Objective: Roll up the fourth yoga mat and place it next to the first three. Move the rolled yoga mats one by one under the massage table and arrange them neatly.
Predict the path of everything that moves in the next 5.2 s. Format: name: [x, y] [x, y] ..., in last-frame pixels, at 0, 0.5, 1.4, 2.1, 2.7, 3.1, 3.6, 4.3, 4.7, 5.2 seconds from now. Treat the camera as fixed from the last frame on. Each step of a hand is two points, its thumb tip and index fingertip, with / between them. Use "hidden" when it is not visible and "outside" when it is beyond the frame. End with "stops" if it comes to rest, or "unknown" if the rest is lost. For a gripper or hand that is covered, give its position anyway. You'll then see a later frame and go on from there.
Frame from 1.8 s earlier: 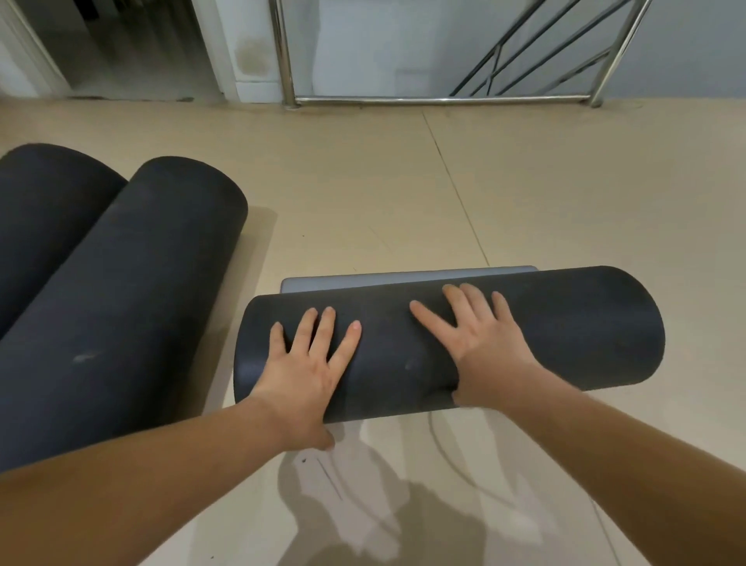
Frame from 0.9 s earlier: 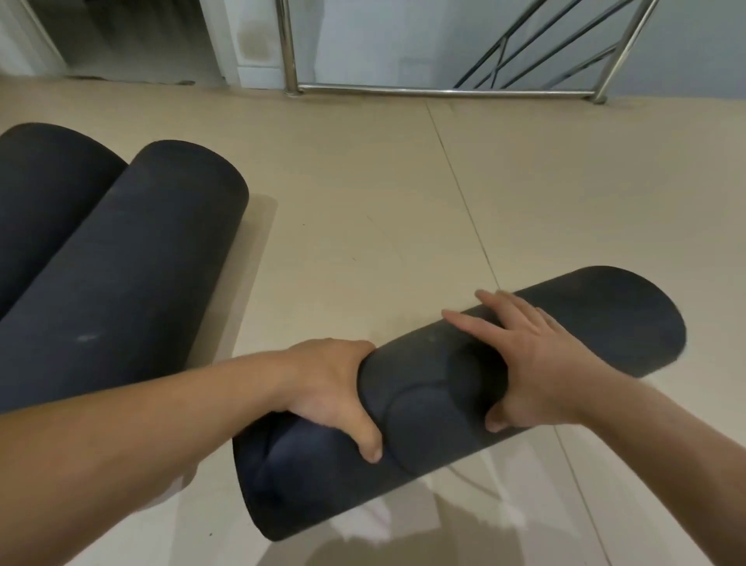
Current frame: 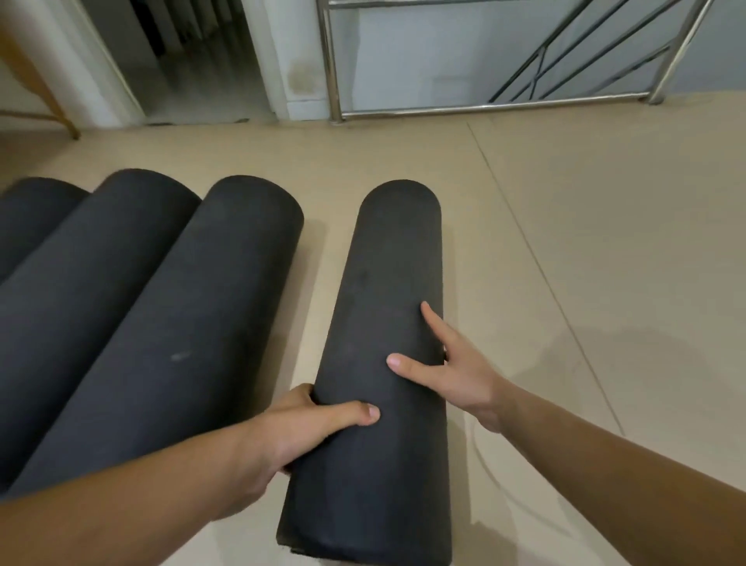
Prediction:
rolled black yoga mat: [385, 350] [333, 335] [307, 343] [320, 350] [323, 347] [317, 343] [331, 349] [316, 355] [327, 249] hidden
left hand: [388, 412]/[350, 385] [379, 406]/[327, 345] [322, 399]/[261, 324] [294, 357]/[277, 315] [315, 358]/[275, 346] [302, 362]/[263, 332] [309, 361]/[285, 355] [287, 374]/[270, 389] [282, 252]/[278, 314] unknown
right hand: [387, 355]/[423, 298] [378, 365]/[405, 333] [324, 373]/[366, 340] [384, 375]/[393, 381] [342, 367]/[394, 358] [326, 360]/[376, 350] [373, 359]/[375, 371] [353, 367]/[355, 377] [372, 217]/[383, 263] unknown

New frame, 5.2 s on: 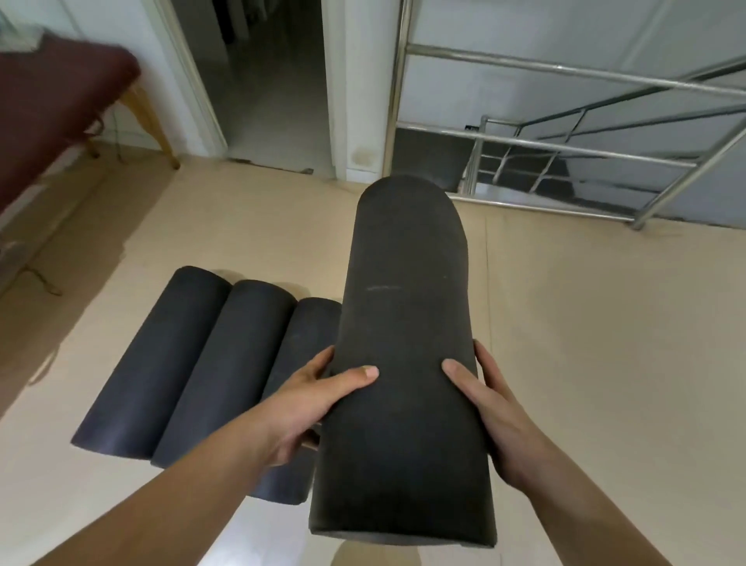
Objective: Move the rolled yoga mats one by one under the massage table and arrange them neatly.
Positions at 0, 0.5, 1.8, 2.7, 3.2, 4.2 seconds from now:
rolled black yoga mat: [406, 350] [476, 172] [237, 19] [196, 182] [180, 190] [186, 186]
left hand: [376, 367]/[351, 346] [455, 162]/[414, 193] [226, 11]/[221, 32] [200, 176]/[193, 202] [191, 189]/[176, 212] [190, 179]/[177, 194]
right hand: [441, 365]/[464, 338] [525, 133]/[515, 154] outside/[243, 17] [201, 171]/[205, 176] [183, 180]/[178, 176] [179, 172]/[172, 169]

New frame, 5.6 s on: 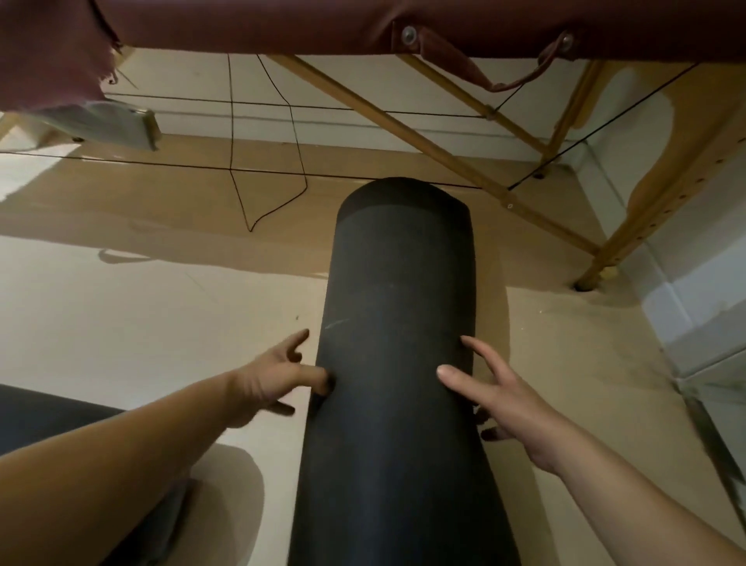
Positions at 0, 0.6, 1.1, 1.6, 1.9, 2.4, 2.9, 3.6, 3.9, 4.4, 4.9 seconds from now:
rolled black yoga mat: [396, 368] [307, 371] [394, 367] [388, 347] [431, 334] [406, 339] [396, 330] [444, 277] [461, 263] [474, 232] [468, 237]
left hand: [339, 384]/[316, 335] [313, 377]/[269, 312] [329, 383]/[326, 330] [413, 410]/[340, 330] [408, 383]/[388, 329] [352, 376]/[339, 337] [332, 447]/[318, 395] [397, 354]/[374, 333] [425, 342]/[397, 317] [445, 294]/[423, 292] [363, 339]/[350, 332]
right hand: [441, 362]/[455, 333] [341, 365]/[348, 389] [419, 341]/[443, 356] [396, 326]/[445, 323] [443, 300]/[479, 285] [376, 306]/[408, 265] [358, 302]/[391, 265] [396, 357]/[405, 307] [425, 347]/[437, 307] [472, 322]/[477, 288] [401, 328]/[412, 305]

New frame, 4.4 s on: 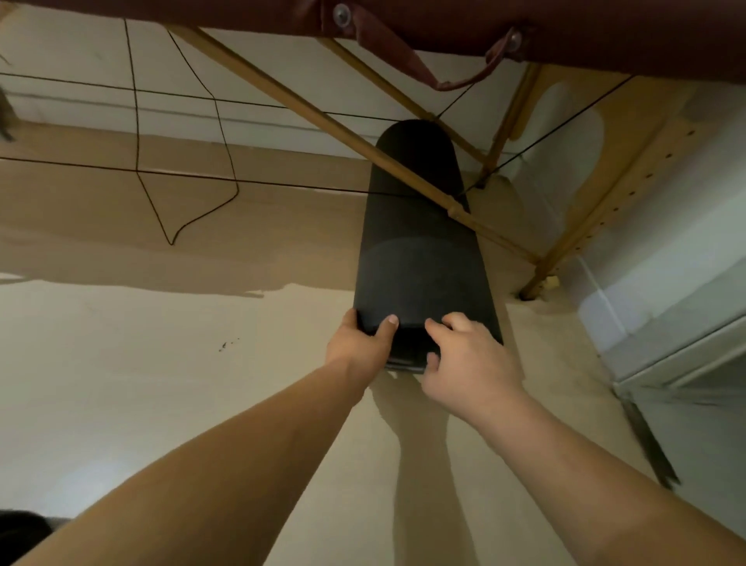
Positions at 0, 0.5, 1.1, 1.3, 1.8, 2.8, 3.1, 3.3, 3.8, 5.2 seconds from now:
rolled black yoga mat: [17, 531] [17, 531] hidden outside outside [184, 362] [208, 352] [252, 320] [257, 305] [294, 231]
left hand: [393, 315]/[370, 312] [299, 375]/[285, 365] outside outside outside [166, 392]/[103, 371] [190, 377]/[132, 345] [225, 351]/[180, 305] [169, 397]/[122, 452] [171, 357]/[160, 333]
right hand: [425, 347]/[428, 307] [344, 360]/[356, 331] outside outside outside/[60, 471] [167, 390]/[229, 323] [186, 373]/[259, 306] [241, 341]/[305, 304] [166, 455]/[208, 339] [214, 365]/[231, 346]

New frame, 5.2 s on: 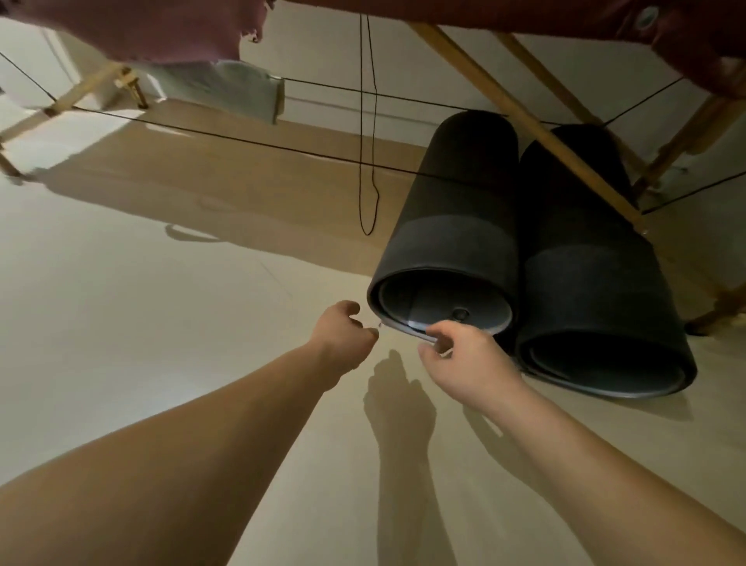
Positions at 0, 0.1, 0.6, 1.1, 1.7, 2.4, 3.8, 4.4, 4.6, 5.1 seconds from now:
rolled black yoga mat: hidden hidden hidden hidden [108, 478] [163, 336] [232, 263] [205, 257] [214, 262] [140, 239]
left hand: [374, 329]/[356, 305] [354, 334]/[335, 314] outside outside [213, 393]/[98, 372] [220, 473]/[150, 396] [202, 306]/[213, 336] [169, 295]/[179, 320] [165, 317]/[180, 346] [114, 288]/[143, 315]
right hand: [420, 343]/[424, 328] [403, 356]/[400, 347] outside outside [245, 434]/[285, 404] [216, 392]/[292, 305] [303, 280]/[351, 275] [294, 322]/[332, 298] [272, 266]/[341, 254] [232, 282]/[287, 294]

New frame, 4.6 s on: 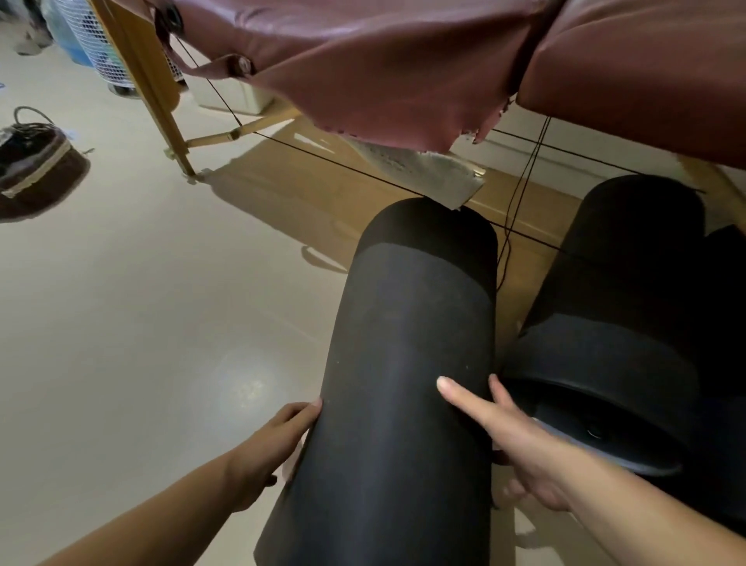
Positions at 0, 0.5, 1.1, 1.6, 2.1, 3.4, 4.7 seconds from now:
rolled black yoga mat: [399, 385] [353, 373] [435, 377] [387, 358] [406, 359] [442, 339] [497, 255]
left hand: [323, 393]/[320, 408] [300, 380]/[309, 393] [423, 418]/[369, 366] [397, 384]/[337, 337] [385, 380]/[326, 348] [413, 394]/[373, 333] [479, 307]/[415, 285]
right hand: [444, 388]/[494, 356] [409, 406]/[429, 383] [417, 372]/[482, 302] [403, 357]/[457, 316] [430, 333]/[448, 293] [424, 308]/[500, 293] [481, 280]/[509, 254]

